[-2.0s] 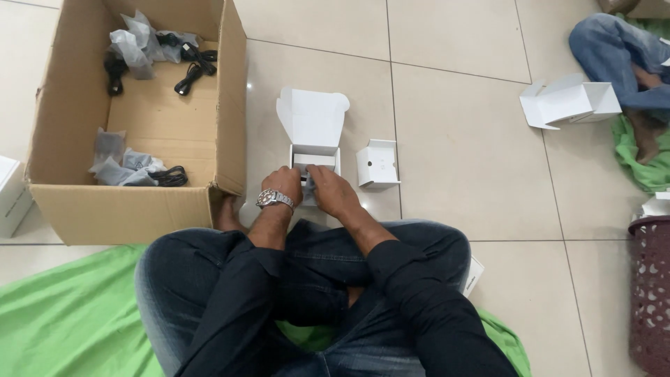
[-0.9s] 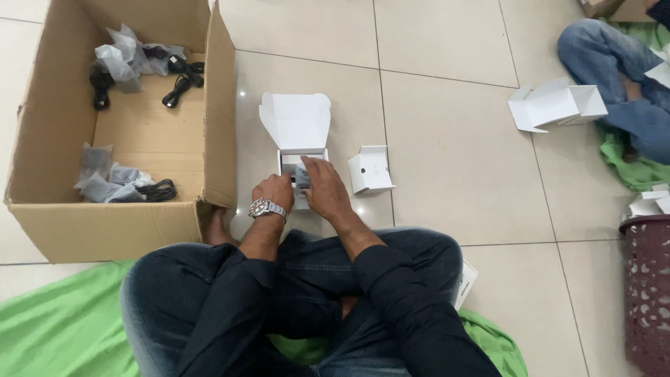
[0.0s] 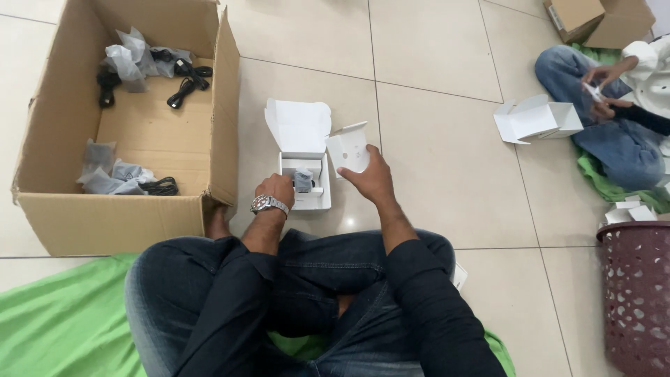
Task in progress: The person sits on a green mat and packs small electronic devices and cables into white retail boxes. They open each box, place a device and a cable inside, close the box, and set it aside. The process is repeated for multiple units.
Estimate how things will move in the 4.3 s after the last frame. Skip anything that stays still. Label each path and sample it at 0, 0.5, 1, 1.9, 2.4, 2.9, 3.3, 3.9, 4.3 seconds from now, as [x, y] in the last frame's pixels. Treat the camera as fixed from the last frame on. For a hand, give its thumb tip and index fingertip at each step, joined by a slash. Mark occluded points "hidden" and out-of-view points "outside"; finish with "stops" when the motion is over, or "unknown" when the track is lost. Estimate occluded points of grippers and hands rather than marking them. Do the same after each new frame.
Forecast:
white cardboard insert: [349, 149] [317, 169] [313, 167] [311, 180] stops
left hand: [284, 189]/[285, 189] [284, 184]/[284, 186] [284, 190]/[288, 177] [293, 193]/[290, 153] [291, 194]/[296, 159] [297, 194]/[289, 154] [291, 191]/[291, 142] [294, 198]/[293, 146] [288, 189]/[297, 152]
right hand: [339, 171]/[368, 146] [322, 197]/[330, 153] [325, 190]/[323, 147] [324, 204]/[315, 163] [322, 206]/[313, 165] [322, 199]/[313, 161] [319, 200]/[322, 151] [322, 198]/[320, 152] [322, 196]/[323, 156]

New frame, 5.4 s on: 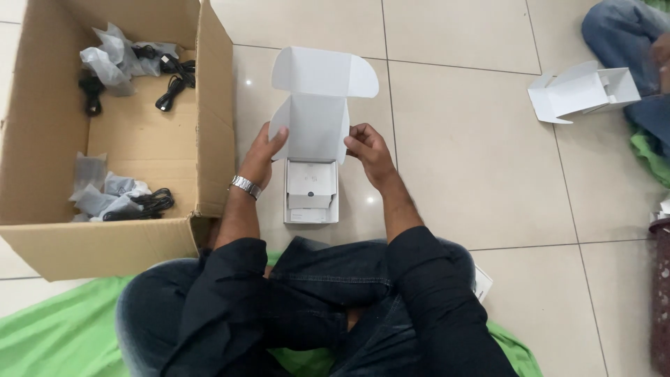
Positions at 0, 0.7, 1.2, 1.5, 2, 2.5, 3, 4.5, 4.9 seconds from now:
white retail box: [312, 186] [327, 200] [328, 203] [328, 204] [330, 194] [329, 198] [322, 194] stops
white cardboard insert: [311, 184] [320, 190] [320, 194] [319, 195] hidden hidden hidden hidden hidden
left hand: [277, 125]/[283, 119] [311, 187]/[300, 146] [306, 186]/[299, 150] [307, 185]/[298, 150] [287, 183]/[295, 152] [303, 183]/[288, 188] [301, 196]/[295, 201] [304, 185]/[283, 183] [300, 177]/[286, 173]
right hand: [347, 138]/[348, 133] [346, 195]/[344, 150] [347, 195]/[347, 150] [347, 195]/[346, 150] [351, 197]/[344, 153] [347, 190]/[356, 176] [335, 198]/[340, 186] [341, 180]/[346, 168] [340, 178]/[344, 163]

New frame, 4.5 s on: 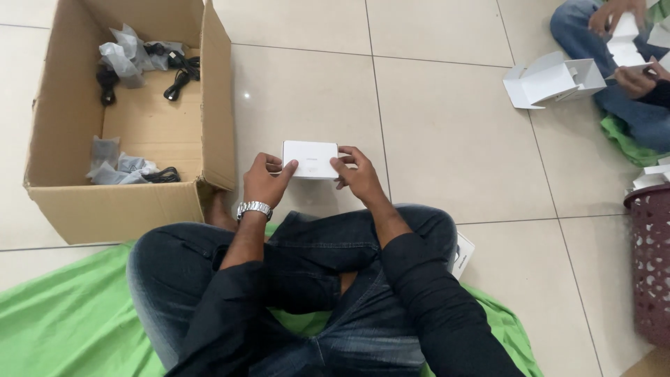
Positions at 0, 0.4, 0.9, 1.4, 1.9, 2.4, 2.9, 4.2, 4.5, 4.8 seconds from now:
white retail box: [311, 160] [311, 160] [94, 109] outside outside stops
white retail box: [462, 254] [462, 254] [462, 254] [457, 242] [452, 231] [448, 221] [332, 159] [307, 171] [308, 158] [311, 163]
left hand: [297, 164]/[278, 165] [294, 158]/[280, 157] [77, 157]/[53, 151] outside [284, 206]/[286, 190] [421, 198]/[407, 186] [322, 159]/[302, 162] [287, 154]/[273, 150] [276, 150]/[262, 143] [289, 165]/[266, 140]
right hand: [332, 159]/[337, 149] [330, 157]/[335, 145] [121, 153]/[146, 89] [20, 252]/[16, 205] [399, 169]/[402, 149] [442, 248]/[473, 229] [355, 172]/[356, 153] [339, 166]/[346, 161] [349, 142]/[342, 141] [325, 110]/[314, 112]

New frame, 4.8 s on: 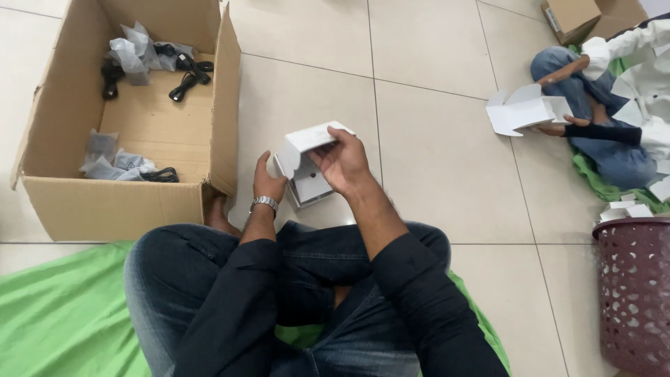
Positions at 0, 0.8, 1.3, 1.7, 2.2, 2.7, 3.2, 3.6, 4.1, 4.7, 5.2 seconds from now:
white cardboard insert: [312, 180] [297, 174] [358, 136] [351, 182] stops
large brown cardboard carton: [133, 117] [133, 117] [133, 117] [133, 117] [133, 117] [133, 117] [132, 97] [137, 107] [160, 117] stops
plastic-wrapped adapter: hidden hidden hidden hidden hidden hidden hidden hidden hidden [158, 142] [198, 118]
coiled black USB cable: hidden hidden hidden hidden hidden hidden [196, 66] [196, 66] [193, 65] [217, 98] [265, 128]
bunch of wrapped adapters and cables: [135, 54] [135, 54] [135, 54] [135, 54] [135, 54] [135, 54] [152, 61] [155, 123] [166, 131] [169, 137] [169, 137]
left hand: [286, 177]/[265, 151] [280, 176]/[275, 155] [287, 183]/[281, 155] [286, 185]/[276, 179] [274, 142]/[261, 135] [171, 122]/[148, 85] [191, 100]/[165, 52] [163, 157]/[165, 130] [175, 163]/[166, 131] [157, 157]/[159, 148] [200, 116]/[187, 96]
right hand: [331, 127]/[320, 128] [312, 191]/[304, 157] [358, 152]/[377, 129] [341, 191]/[373, 179] [287, 150]/[290, 131] [193, 156]/[189, 143] [207, 165]/[208, 166] [194, 157]/[197, 151] [201, 86]/[192, 66] [193, 116]/[183, 104] [274, 121]/[268, 105]

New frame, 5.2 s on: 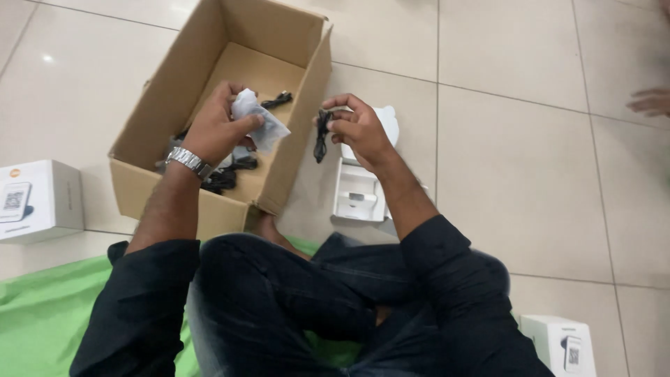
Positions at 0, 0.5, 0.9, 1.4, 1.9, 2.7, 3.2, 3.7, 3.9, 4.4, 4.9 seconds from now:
plastic-wrapped adapter: [259, 120] [339, 169] [363, 179] [375, 188] [372, 192] [354, 194] stops
coiled black USB cable: [322, 134] [361, 178] [366, 180] [372, 183] [379, 187] stops
left hand: [260, 119]/[251, 98] [344, 174]/[335, 160] [365, 180]/[359, 173] [368, 202]/[370, 175] [362, 192]/[365, 182] [342, 207]/[340, 184] [337, 206]/[335, 198] [337, 201]/[334, 195] stops
right hand: [332, 126]/[327, 110] [366, 174]/[361, 161] [370, 211]/[366, 173] [363, 211]/[376, 175] [375, 201]/[376, 187] [362, 204]/[360, 176] [357, 210]/[352, 178] [360, 203]/[356, 177] [360, 204]/[356, 179] [362, 203]/[355, 181] [364, 199]/[353, 181]

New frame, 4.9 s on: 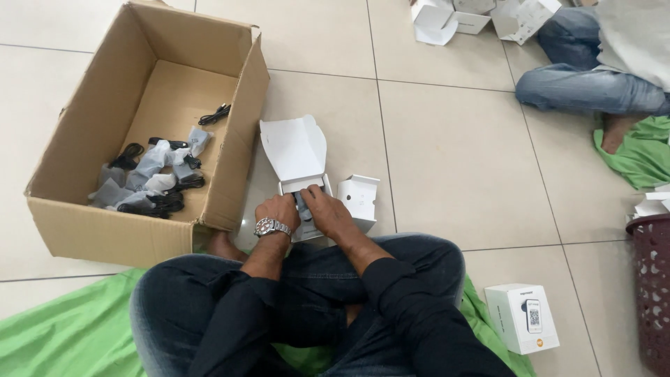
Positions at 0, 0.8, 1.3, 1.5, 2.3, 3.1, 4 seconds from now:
white retail box: [308, 206] [308, 209] [311, 212] [313, 215] [309, 229] [314, 219] [309, 211]
white cardboard insert: [358, 200] [358, 200] [359, 197] [362, 201] [311, 205] [310, 209] [307, 198]
left hand: [291, 212]/[288, 208] [290, 209]/[289, 207] [294, 220]/[289, 204] [294, 223]/[291, 200] [295, 217]/[302, 170] [290, 211]/[294, 180] [288, 207]/[292, 176]
right hand: [317, 208]/[303, 191] [317, 206]/[305, 194] [349, 200]/[377, 174] [348, 213]/[384, 187] [330, 221]/[306, 177] [328, 217]/[301, 183] [321, 206]/[306, 172]

